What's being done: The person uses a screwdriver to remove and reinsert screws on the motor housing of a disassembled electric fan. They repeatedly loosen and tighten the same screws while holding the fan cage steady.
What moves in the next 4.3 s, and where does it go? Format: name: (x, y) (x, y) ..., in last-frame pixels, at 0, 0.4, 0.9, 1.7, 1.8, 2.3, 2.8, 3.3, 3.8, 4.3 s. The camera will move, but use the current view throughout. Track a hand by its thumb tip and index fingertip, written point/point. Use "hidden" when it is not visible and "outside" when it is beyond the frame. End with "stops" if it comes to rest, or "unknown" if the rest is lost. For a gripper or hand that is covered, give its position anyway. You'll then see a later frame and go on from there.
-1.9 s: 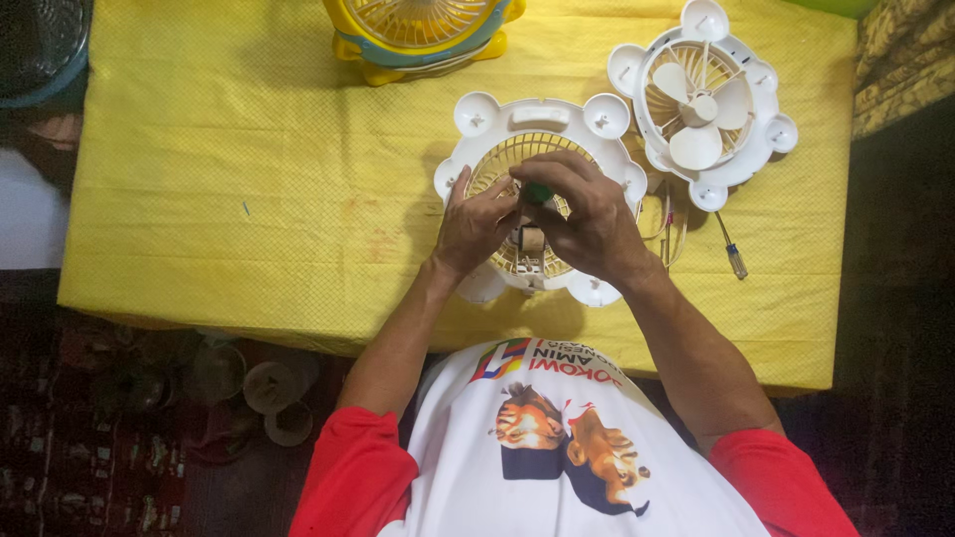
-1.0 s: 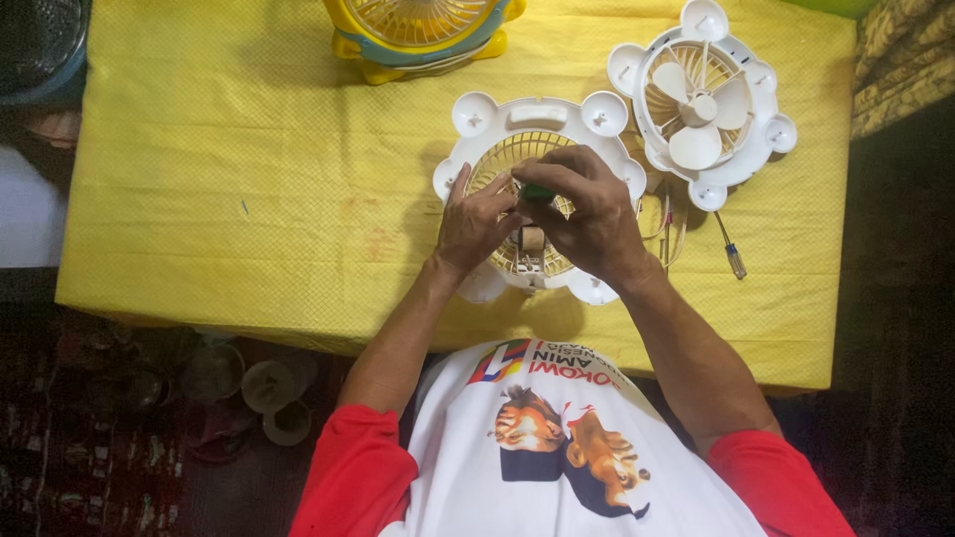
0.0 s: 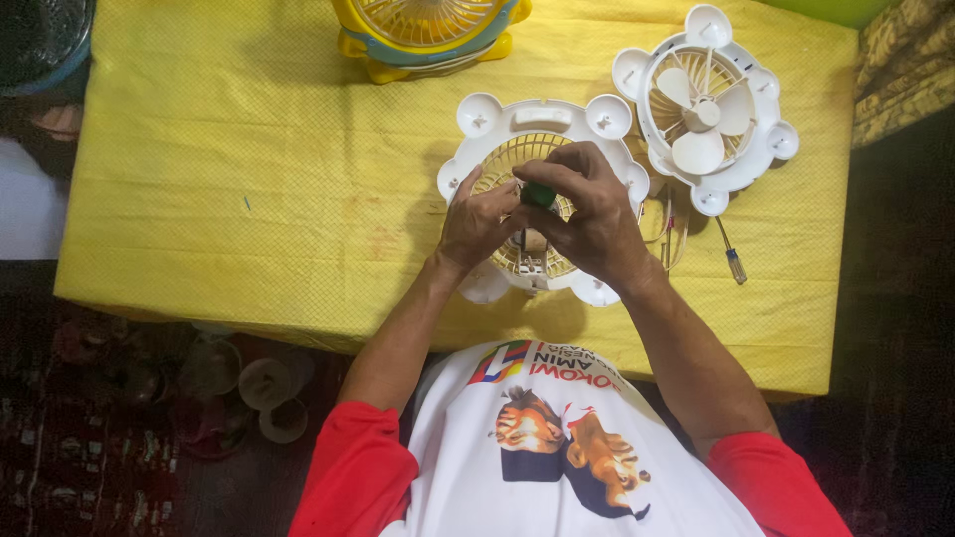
right hand: (522, 213)/(522, 167) (524, 215)/(518, 175) (533, 220)/(523, 175) (526, 214)/(515, 168) (521, 224)/(519, 169) (518, 227)/(517, 174) (535, 220)/(515, 187) (522, 224)/(520, 167) (519, 227)/(526, 179) (531, 220)/(522, 184)

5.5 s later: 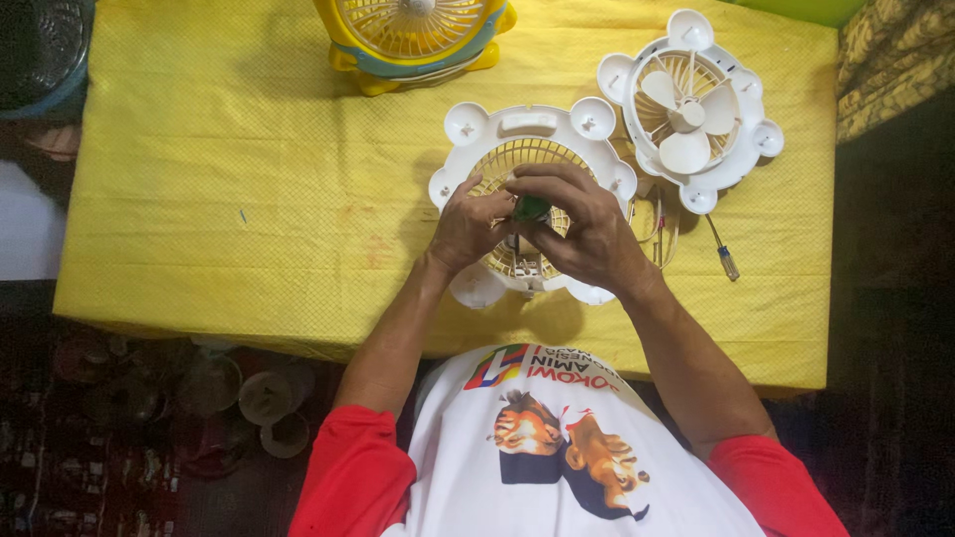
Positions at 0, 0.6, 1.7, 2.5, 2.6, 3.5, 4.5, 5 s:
green-handled screwdriver: (530, 209) (535, 202) (536, 200) (544, 201) (544, 198) (647, 208) (807, 264) (834, 281)
left hand: (526, 226)/(522, 210) (534, 223)/(517, 219) (530, 227)/(510, 218) (531, 228)/(513, 217) (531, 230)/(516, 217) (508, 213)/(509, 208) (661, 247)/(676, 230) (659, 236)/(681, 222)
right hand: (523, 229)/(513, 186) (516, 218)/(519, 176) (518, 219)/(526, 175) (521, 222)/(531, 171) (525, 216)/(533, 171) (660, 208)/(692, 175) (813, 263)/(856, 240) (836, 280)/(874, 260)

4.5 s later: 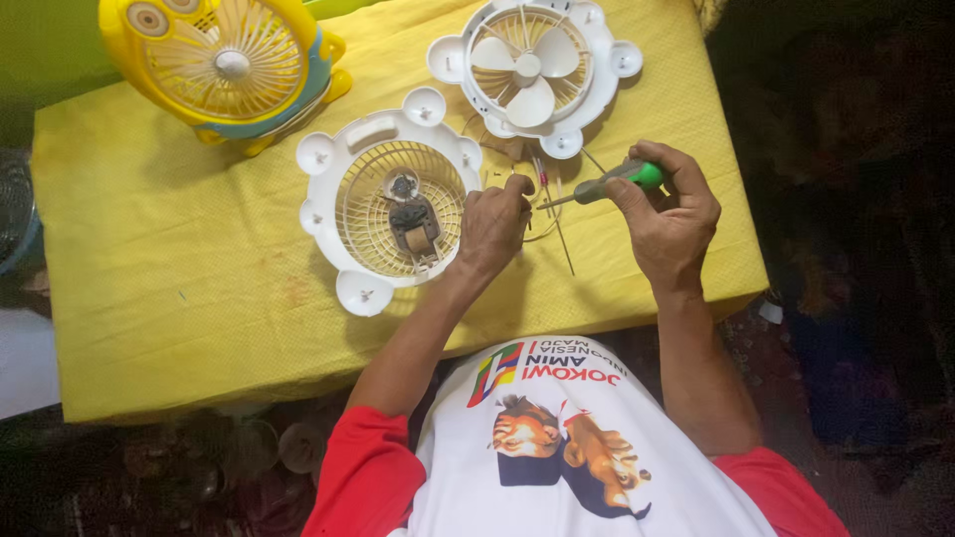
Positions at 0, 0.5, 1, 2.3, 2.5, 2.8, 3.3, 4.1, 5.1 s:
green-handled screwdriver: (604, 186) (652, 192) (618, 181) (374, 162) (374, 162) (371, 161) (373, 177) stops
left hand: (526, 212)/(527, 192) (539, 200)/(550, 181) (515, 198)/(513, 182) (396, 196)/(396, 165) (398, 193)/(397, 163) (400, 194)/(400, 168) (410, 212)/(410, 183) (411, 209)/(414, 184) (400, 207)/(409, 182)
right hand: (608, 183)/(637, 148) (652, 190)/(680, 158) (627, 179)/(661, 142) (367, 164)/(366, 126) (367, 164)/(366, 126) (364, 161)/(363, 124) (362, 178)/(363, 139) stops

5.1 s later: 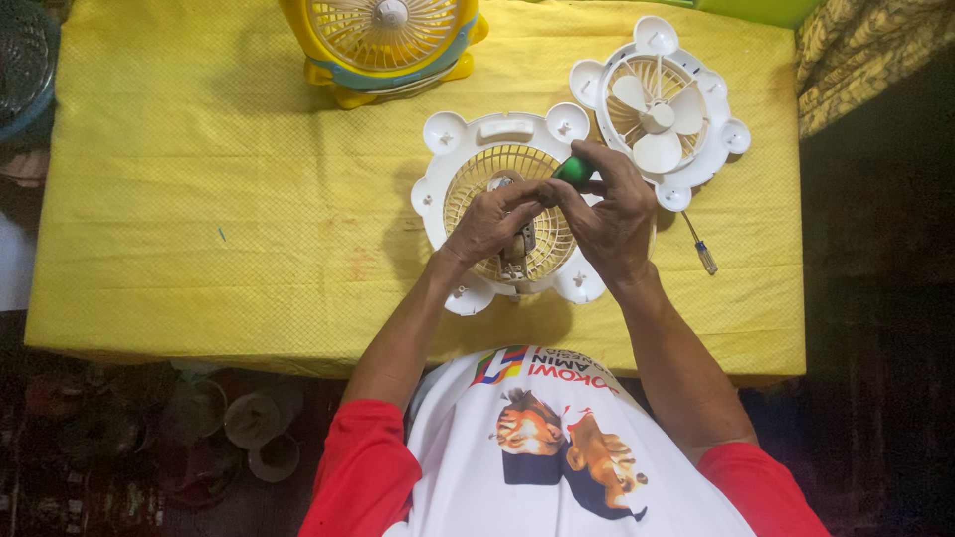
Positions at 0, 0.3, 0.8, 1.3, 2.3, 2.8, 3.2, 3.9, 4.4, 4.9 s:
left hand: (539, 207)/(551, 185) (545, 215)/(555, 189) (547, 217)/(549, 189) (545, 226)/(549, 194) (540, 216)/(546, 206) (543, 217)/(547, 197) (551, 215)/(533, 206) (545, 233)/(553, 186) (556, 218)/(550, 181) (554, 216)/(558, 176)
right hand: (545, 181)/(572, 142) (544, 187)/(570, 150) (549, 196)/(564, 155) (549, 207)/(549, 152) (556, 208)/(557, 165) (564, 208)/(563, 168) (546, 208)/(571, 159) (570, 204)/(569, 166) (553, 210)/(578, 156) (572, 202)/(571, 163)

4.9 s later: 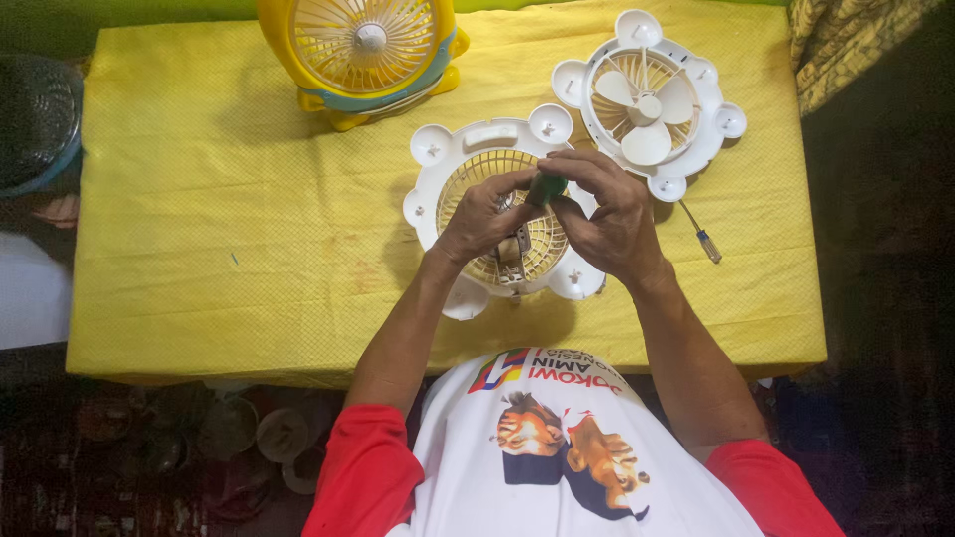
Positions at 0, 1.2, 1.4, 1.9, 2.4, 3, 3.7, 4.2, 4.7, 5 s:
left hand: (542, 214)/(544, 175) (532, 211)/(537, 173) (538, 212)/(537, 177) (536, 214)/(540, 180) (533, 212)/(535, 183) (529, 216)/(535, 180) (535, 217)/(526, 188) stops
right hand: (551, 199)/(543, 160) (544, 198)/(543, 158) (529, 198)/(544, 161) (520, 197)/(535, 155) (531, 197)/(538, 160) (537, 203)/(534, 161) (525, 204)/(530, 164) (527, 205)/(534, 164) (540, 202)/(547, 161) (536, 210)/(543, 165)

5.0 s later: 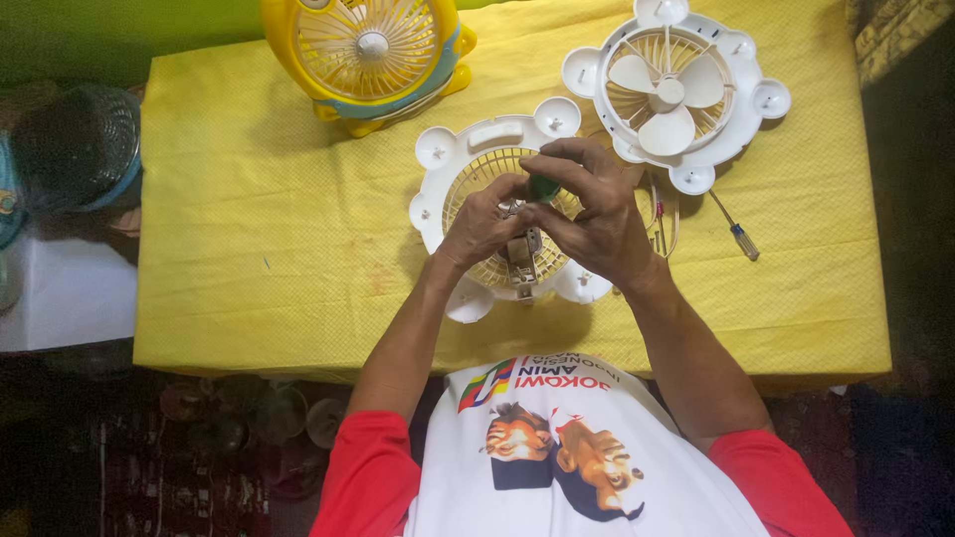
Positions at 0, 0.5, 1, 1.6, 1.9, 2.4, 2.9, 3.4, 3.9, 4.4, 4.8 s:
green-handled screwdriver: (542, 189) (542, 187) (543, 186) (545, 179) (536, 175) (548, 179) (552, 184) (571, 177) (604, 177) stops
right hand: (532, 211)/(532, 165) (526, 204)/(528, 160) (530, 203)/(529, 154) (534, 199)/(531, 151) (527, 200)/(538, 140) (532, 199)/(543, 138) (530, 199)/(538, 148) (556, 187)/(567, 137) (597, 177)/(624, 126) stops

